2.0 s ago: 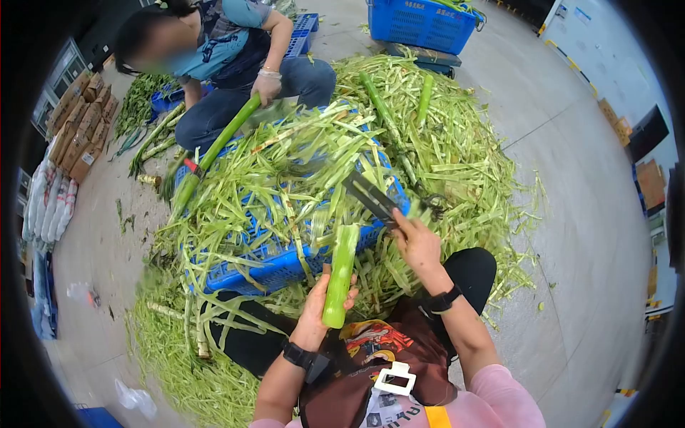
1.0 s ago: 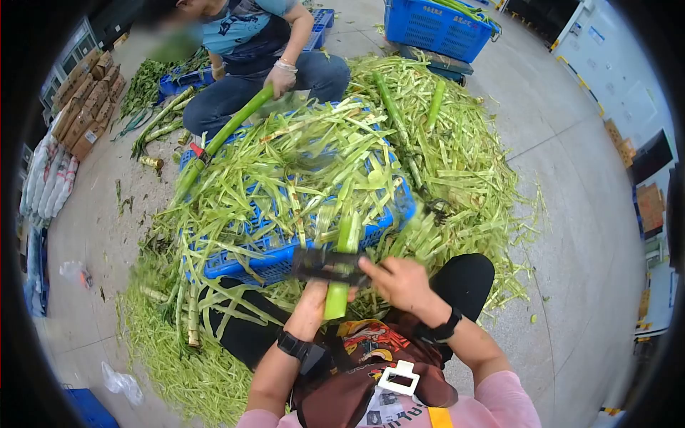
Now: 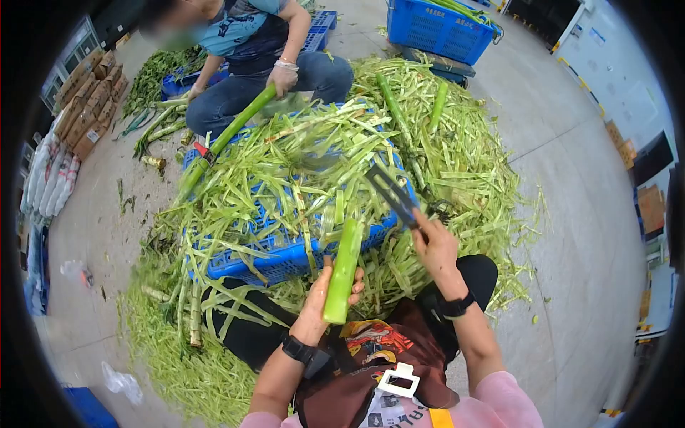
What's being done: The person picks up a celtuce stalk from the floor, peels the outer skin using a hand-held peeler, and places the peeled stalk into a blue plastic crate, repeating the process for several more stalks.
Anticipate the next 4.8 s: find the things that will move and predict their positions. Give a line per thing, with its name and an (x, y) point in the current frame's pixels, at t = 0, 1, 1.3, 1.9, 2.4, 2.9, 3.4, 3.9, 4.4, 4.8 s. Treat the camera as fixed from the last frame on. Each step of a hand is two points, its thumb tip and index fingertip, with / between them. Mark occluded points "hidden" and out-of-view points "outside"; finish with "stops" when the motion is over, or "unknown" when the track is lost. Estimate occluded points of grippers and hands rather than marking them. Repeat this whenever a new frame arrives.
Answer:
black hand-held peeler: (393, 195) (335, 284) (375, 229) (331, 298) (397, 230) (346, 239) (348, 233) (375, 171) (407, 213) (473, 81)
short peeled celtuce piece: (344, 271) (350, 274) (347, 273) (346, 275) (347, 269) (340, 256) (345, 266) (334, 282) (399, 248) (444, 99)
left hand: (326, 259)/(352, 262) (334, 264)/(352, 267) (333, 263)/(355, 267) (329, 261)/(353, 269) (353, 267)/(347, 257) (347, 260)/(339, 253) (353, 267)/(344, 260) (315, 262)/(337, 261) (368, 267)/(360, 247) (253, 294)/(252, 278)
right hand: (411, 236)/(410, 216) (389, 280)/(379, 264) (407, 261)/(402, 241) (384, 291)/(368, 277) (404, 255)/(407, 243) (383, 260)/(389, 248) (370, 251)/(383, 251) (374, 212)/(386, 208) (399, 264)/(397, 245) (453, 107)/(459, 111)

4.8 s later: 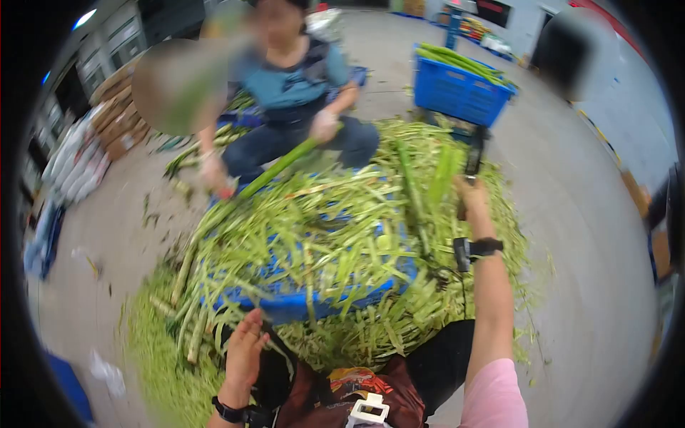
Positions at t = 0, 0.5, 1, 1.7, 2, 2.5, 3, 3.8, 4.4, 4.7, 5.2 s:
black hand-held peeler: (474, 155) (431, 256) (410, 264) (426, 260) (395, 271) (419, 263) (439, 255) (382, 267) (370, 297) (411, 251) (443, 246)
short peeled celtuce piece: (442, 177) hidden hidden hidden hidden hidden hidden (416, 177) stops
short unpeeled celtuce stalk: hidden (209, 323) (216, 312) (222, 350) (240, 360) (240, 360) (240, 360) hidden hidden hidden hidden
long celtuce stalk with leafy tip: hidden (190, 305) (190, 305) (190, 305) (189, 302) (205, 309) (184, 348) (333, 338) (335, 344) (345, 330) (352, 329)
left hand: (254, 326)/(256, 313) (195, 368)/(191, 366) (233, 329)/(223, 326) (229, 362)/(223, 359) (195, 318)/(184, 312) (204, 316)/(201, 313) (183, 387)/(202, 382) (314, 344)/(328, 348) (315, 355)/(326, 366) (312, 351)/(328, 359) (321, 350)/(332, 356)
right hand: (454, 182)/(459, 185) (426, 266)/(427, 272) (407, 276)/(405, 284) (422, 269)/(423, 279) (392, 281)/(393, 294) (389, 292)/(395, 301) (423, 283)/(428, 285) (396, 305)/(397, 285) (402, 323)/(396, 309) (414, 291)/(415, 275) (439, 279)/(442, 270)

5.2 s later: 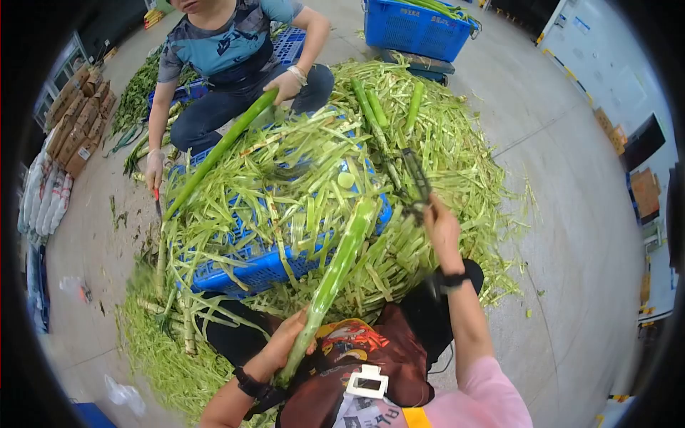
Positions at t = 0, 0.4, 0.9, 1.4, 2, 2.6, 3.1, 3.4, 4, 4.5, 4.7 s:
black hand-held peeler: (416, 178) (399, 186) (393, 190) (401, 187) (382, 192) (308, 295) (309, 307) (409, 186) (363, 218) (325, 297) (366, 211)
long celtuce stalk with leafy tip: (333, 281) (330, 281) (327, 280) (327, 285) (320, 285) (318, 284) (326, 286) (331, 290) (331, 291) (329, 283) (326, 291)
left hand: (304, 311)/(318, 316) (299, 310)/(314, 316) (297, 310)/(314, 325) (301, 313)/(315, 323) (294, 307)/(314, 319) (297, 310)/(312, 317) (298, 310)/(316, 332) (304, 315)/(320, 333) (306, 310)/(326, 317) (309, 317)/(320, 317) (306, 317)/(318, 321)
right hand: (418, 214)/(418, 203) (410, 221)/(410, 207) (405, 232)/(403, 220) (405, 220)/(408, 206) (396, 233)/(399, 214) (353, 304)/(343, 289) (361, 300)/(350, 290) (414, 224)/(415, 212) (391, 251)/(391, 232) (363, 300)/(356, 284) (388, 250)/(389, 233)

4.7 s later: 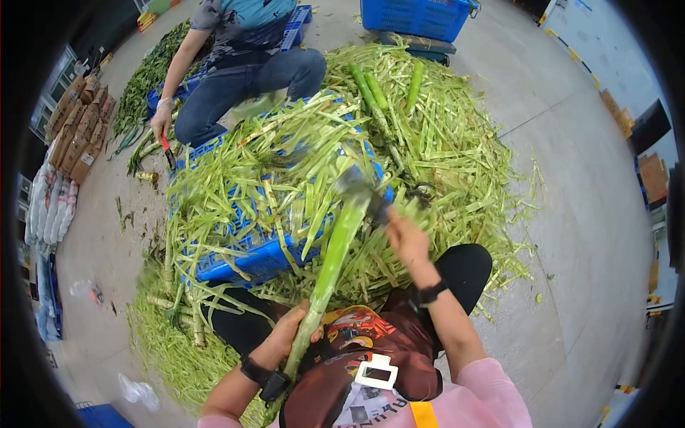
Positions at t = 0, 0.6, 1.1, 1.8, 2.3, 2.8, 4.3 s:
black hand-held peeler: (366, 195) (397, 172) (413, 171) (325, 261) (356, 195) (407, 172) (384, 186)
long celtuce stalk with leafy tip: (326, 278) (326, 270) (330, 282) (325, 278) (319, 284) (319, 280) (290, 261)
left hand: (306, 305)/(319, 309) (302, 295)/(321, 302) (303, 306)/(321, 322) (301, 304)/(319, 318) (296, 299)/(315, 312) (299, 307)/(307, 302) (276, 302)/(284, 284)
right hand: (390, 234)/(390, 216) (404, 215)/(406, 198) (416, 210)/(419, 195) (374, 256)/(366, 237) (389, 219)/(389, 201) (408, 204)/(412, 196) (385, 224)/(390, 230)

